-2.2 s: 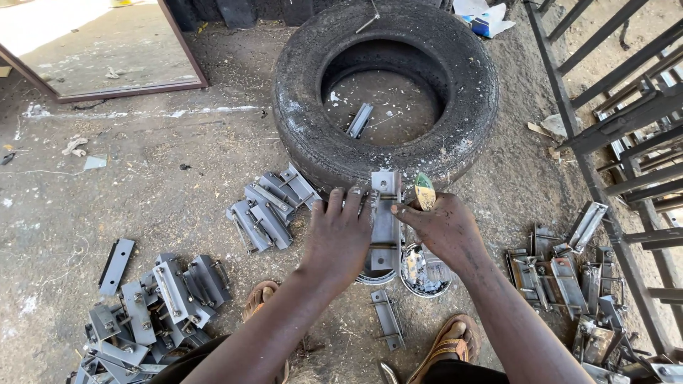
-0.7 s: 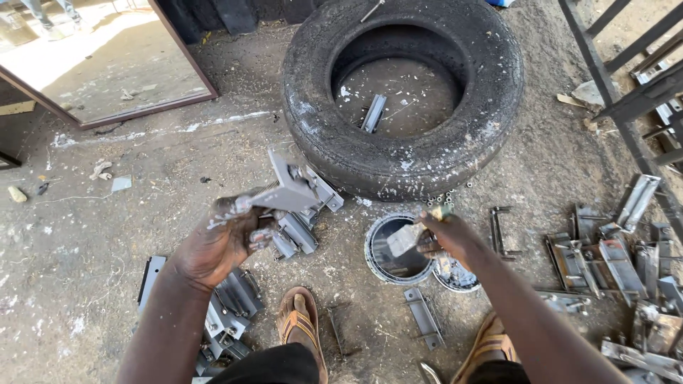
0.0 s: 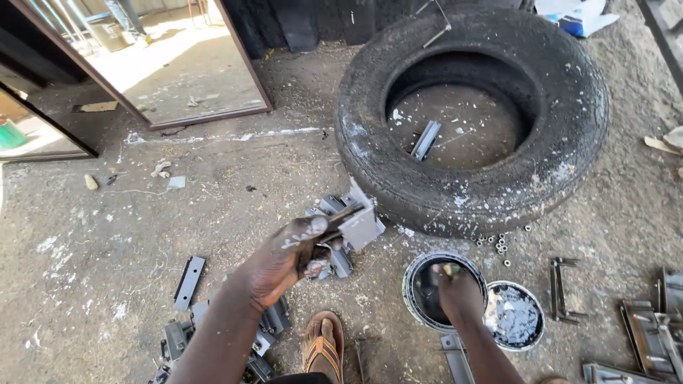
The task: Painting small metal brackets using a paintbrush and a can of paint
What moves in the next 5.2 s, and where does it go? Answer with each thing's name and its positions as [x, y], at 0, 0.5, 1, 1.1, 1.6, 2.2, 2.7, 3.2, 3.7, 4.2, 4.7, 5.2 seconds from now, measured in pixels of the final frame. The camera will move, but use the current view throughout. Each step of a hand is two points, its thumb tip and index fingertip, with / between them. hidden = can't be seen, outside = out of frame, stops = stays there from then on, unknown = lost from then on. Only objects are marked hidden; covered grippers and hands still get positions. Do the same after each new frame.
paintbrush with green-tipped wooden handle: [446, 273] [473, 290] [492, 277] [519, 256] [544, 265] [462, 294] [556, 255] [529, 225] [524, 236] [523, 237] [531, 233] [512, 248]
grey angle bracket with bolts: [359, 219] [393, 217] [403, 213] [393, 217] [403, 219] [405, 211] [399, 203] [394, 197] [394, 201] [393, 197] [393, 200] [394, 208]
left hand: [319, 221]/[345, 228] [357, 221]/[367, 224] [358, 222]/[374, 226] [359, 224]/[373, 224] [371, 229]/[389, 233] [363, 214]/[386, 219] [359, 223]/[380, 218] [339, 205]/[386, 212] [341, 212]/[386, 212] [339, 208]/[383, 209] [349, 217]/[382, 201] [343, 211]/[384, 207]
right hand: [440, 267]/[442, 283] [475, 279]/[473, 303] [498, 262]/[498, 277] [540, 243]/[528, 254] [577, 258]/[558, 262] [459, 304]/[463, 298] [583, 257]/[560, 254] [576, 228]/[540, 238] [569, 228]/[543, 236] [561, 229]/[542, 235] [566, 229]/[555, 234] [553, 238]/[536, 246]

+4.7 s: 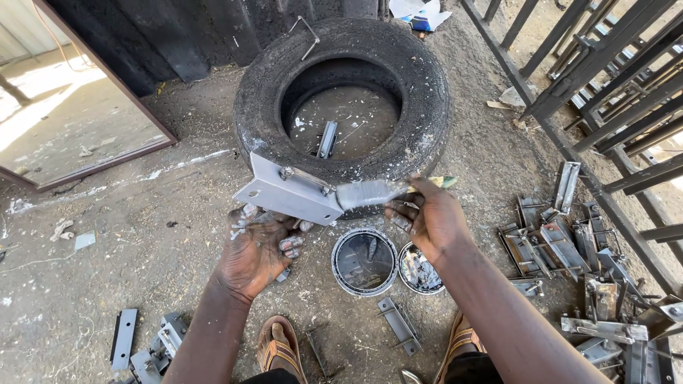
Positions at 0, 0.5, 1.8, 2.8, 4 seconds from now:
paintbrush with green-tipped wooden handle: [393, 190] [382, 204] [393, 185] [412, 182] [376, 207]
grey angle bracket with bolts: [289, 192] [292, 199] [277, 182] [323, 240] [364, 266]
left hand: [253, 216]/[281, 196] [246, 212]/[286, 201] [254, 208]/[277, 205] [329, 271]/[300, 236] [357, 296]/[361, 245]
right hand: [412, 180]/[409, 186] [405, 189]/[399, 198] [408, 184]/[403, 173] [414, 178]/[414, 172] [373, 210]/[380, 214]

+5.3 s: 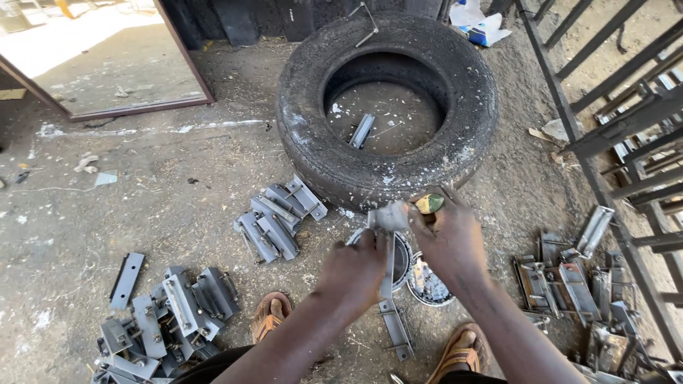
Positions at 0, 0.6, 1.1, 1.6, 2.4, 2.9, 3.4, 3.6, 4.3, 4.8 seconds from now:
paintbrush with green-tipped wooden handle: [410, 211] [414, 210] [415, 220] [419, 211] [409, 232] [442, 223] [434, 217] [384, 268] [399, 275] [409, 281]
grey angle bracket with bolts: [384, 256] [390, 256] [369, 230] [382, 235] [334, 197] [328, 205] [342, 215] [332, 197] [309, 197] [303, 188]
left hand: [365, 280]/[382, 238] [375, 284]/[385, 239] [371, 268]/[361, 230] [378, 274]/[370, 232] [346, 234]/[308, 189] [330, 224]/[297, 203] [323, 194]/[308, 225] [299, 171]/[311, 201] [259, 190]/[297, 217] [262, 184]/[304, 205]
right hand: [411, 210]/[412, 207] [422, 212]/[418, 206] [414, 213]/[412, 217] [425, 210]/[423, 211] [412, 231]/[407, 228] [437, 217]/[433, 216] [418, 217]/[417, 211] [373, 281]/[380, 276] [307, 346]/[310, 342] [383, 267]/[377, 264]

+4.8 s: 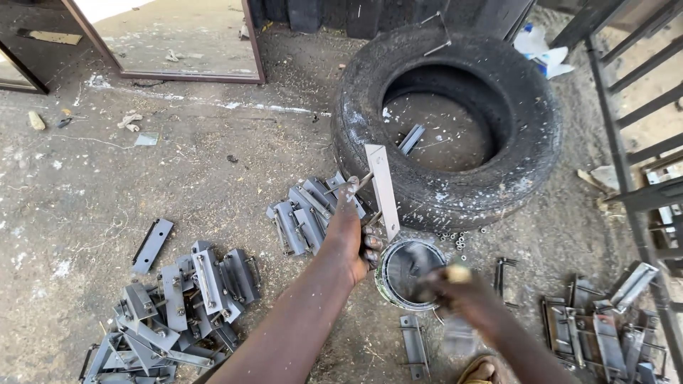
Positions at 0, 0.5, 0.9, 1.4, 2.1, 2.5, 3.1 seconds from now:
paintbrush with green-tipped wooden handle: [458, 304] [507, 271] [505, 271] [503, 266] [515, 250] [488, 261] [475, 267]
grey angle bracket with bolts: [382, 192] [439, 205] [450, 215] [451, 213] [467, 225] [444, 233] [436, 251]
narrow metal strap with two long bolts: hidden [507, 231] [504, 234] [497, 231] [496, 234] [471, 244] [449, 257]
left hand: [346, 180]/[375, 208] [416, 171]/[434, 220] [423, 183]/[441, 235] [429, 175]/[443, 231] [438, 203]/[440, 239] [412, 214]/[414, 245] [401, 237]/[408, 266]
right hand: [432, 284]/[425, 280] [490, 238]/[482, 235] [480, 234]/[473, 240] [474, 233]/[466, 239] [484, 233]/[493, 232] [466, 239]/[476, 244] [447, 251]/[458, 244]

